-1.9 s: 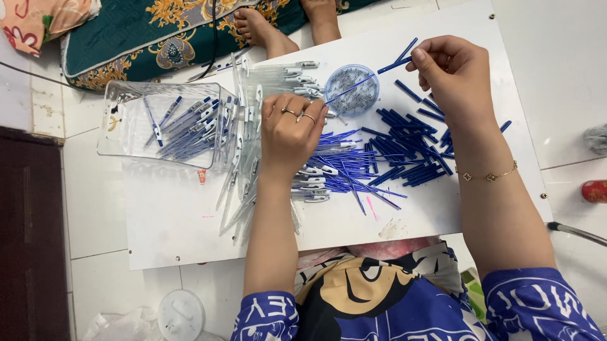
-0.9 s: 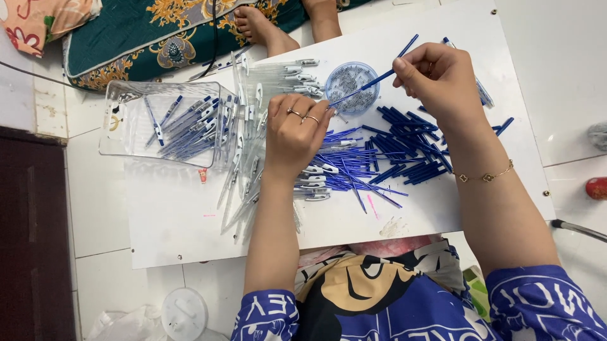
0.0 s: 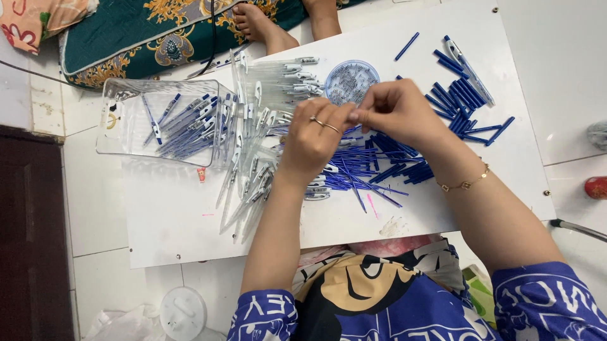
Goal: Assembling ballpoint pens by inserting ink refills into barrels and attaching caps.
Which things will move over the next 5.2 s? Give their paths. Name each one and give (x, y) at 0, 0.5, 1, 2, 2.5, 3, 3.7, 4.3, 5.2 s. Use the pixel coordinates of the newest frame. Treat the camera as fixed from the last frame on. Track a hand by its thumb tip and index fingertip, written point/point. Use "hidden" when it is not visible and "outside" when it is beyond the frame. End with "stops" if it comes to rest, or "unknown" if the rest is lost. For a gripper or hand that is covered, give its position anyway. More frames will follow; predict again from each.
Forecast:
clear pen barrel with white clip: (308, 135) (261, 111) (193, 123) hidden hidden hidden hidden hidden hidden
clear pen barrel with white clip: hidden hidden hidden (271, 120) (279, 97) (332, 136) (304, 110) (293, 112) (301, 114)
left hand: (354, 116)/(351, 105) (310, 100)/(308, 99) (210, 101)/(206, 98) (277, 122)/(272, 116) (291, 101)/(284, 87) (334, 141)/(331, 135) (314, 104)/(314, 98) (305, 96)/(309, 97) (314, 98)/(317, 98)
right hand: (349, 114)/(358, 118) (355, 104)/(358, 110) (370, 100)/(366, 88) (375, 107)/(367, 102) (379, 92)/(369, 92) (377, 100)/(368, 94) (363, 104)/(353, 90) (353, 108)/(353, 79) (353, 112)/(349, 88)

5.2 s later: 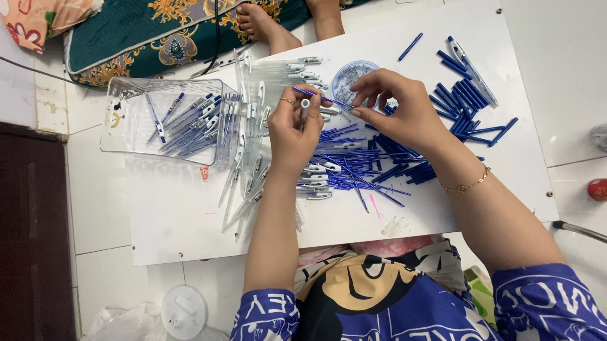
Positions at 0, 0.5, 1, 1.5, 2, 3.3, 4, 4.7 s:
clear pen barrel with white clip: (303, 113) (320, 112) (342, 126) (340, 127) (335, 129) (304, 115) (321, 123) (325, 123)
thin blue ink refill: (323, 98) (349, 83) (379, 66) (371, 80) (374, 79) (314, 48) (372, 79) (375, 85)
dark blue plastic pen tube: hidden hidden hidden hidden hidden hidden (437, 39) (416, 52)
left hand: (317, 97)/(320, 97) (339, 107)/(331, 97) (364, 124)/(358, 114) (359, 121)/(357, 111) (357, 113)/(365, 113) (306, 95)/(312, 89) (342, 111)/(345, 106) (346, 113)/(350, 110)
right hand: (355, 111)/(352, 88) (355, 108)/(355, 85) (366, 106)/(368, 86) (354, 111)/(357, 90) (353, 111)/(355, 87) (394, 114)/(402, 108) (461, 19)/(454, 22) (436, 31)/(435, 33)

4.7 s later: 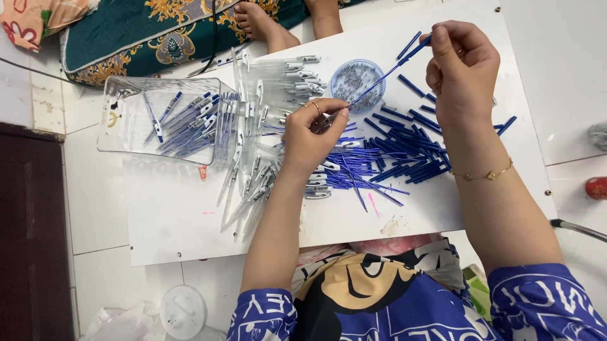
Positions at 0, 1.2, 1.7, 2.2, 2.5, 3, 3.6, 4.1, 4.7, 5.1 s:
clear pen barrel with white clip: (323, 122) (309, 107) (281, 110) (180, 121) (197, 113) hidden hidden hidden hidden hidden
left hand: (345, 113)/(348, 109) (328, 103)/(326, 88) (245, 84)/(283, 67) (175, 121)/(170, 107) (192, 113)/(205, 100) (290, 127)/(301, 115) (307, 130)/(313, 128) (324, 133)/(323, 126) (329, 119)/(327, 120) (280, 89)/(276, 89)
right hand: (435, 29)/(434, 32) (371, 90)/(360, 80) (376, 91)/(374, 87) (385, 84)/(383, 83) (385, 87)/(382, 83) (379, 102)/(370, 99) (373, 104)/(372, 99) (370, 107)/(372, 100) (373, 99)/(373, 93) (372, 89)/(365, 84)

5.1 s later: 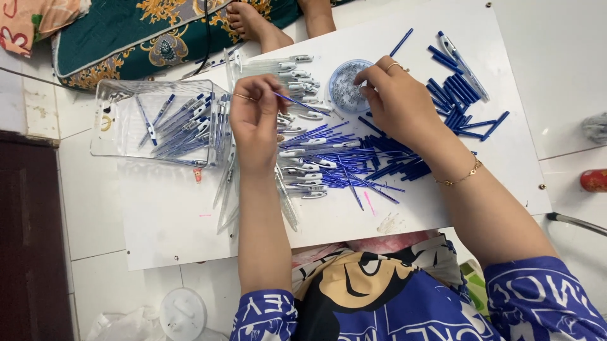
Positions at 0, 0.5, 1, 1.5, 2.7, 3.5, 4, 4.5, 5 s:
thin blue ink refill: (302, 104) (305, 85) (304, 88) (304, 88) (316, 88) (320, 95) (334, 91) (366, 106) (366, 105)
dark blue plastic pen tube: hidden hidden hidden hidden hidden hidden (373, 112) (392, 75) (388, 74)
left hand: (273, 89)/(269, 89) (265, 87)/(261, 84) (264, 88)/(260, 87) (266, 89)/(261, 87) (342, 105)/(342, 102) (336, 107)/(329, 107) (333, 110)/(339, 109) (349, 129)/(357, 123) (349, 128)/(356, 123)
right hand: (367, 87)/(359, 82) (364, 76)/(362, 78) (359, 81)/(359, 84) (359, 80)/(360, 84) (346, 104)/(342, 106) (373, 132)/(377, 130) (378, 120)/(373, 119) (397, 61)/(398, 65) (397, 61)/(394, 62)

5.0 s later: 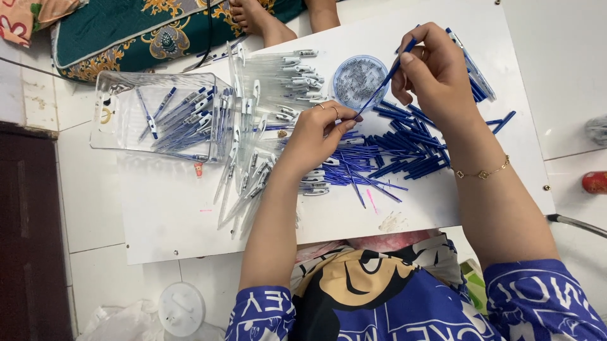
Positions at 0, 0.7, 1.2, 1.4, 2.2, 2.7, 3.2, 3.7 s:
thin blue ink refill: (370, 100) (363, 92) (352, 94) (358, 84) (361, 91) (365, 90) (367, 83) (361, 82)
dark blue plastic pen tube: (395, 69) (388, 69) (382, 73) (390, 61) (394, 62) (397, 60) (411, 52) (398, 57)
clear pen barrel with white clip: hidden hidden hidden hidden (326, 115) (326, 117) (329, 103) (331, 98)
left hand: (352, 123)/(359, 118) (345, 112)/(348, 100) (304, 91)/(309, 90) (294, 109)/(306, 97) (299, 116)/(317, 101) (316, 117)/(315, 113) (326, 105)/(322, 100) (329, 99)/(325, 95)
right hand: (404, 56)/(401, 56) (392, 66)/(389, 69) (390, 66)/(389, 68) (398, 49)/(398, 61) (404, 46)/(400, 55) (413, 38)/(401, 52) (435, 28)/(421, 45) (420, 32)/(407, 47)

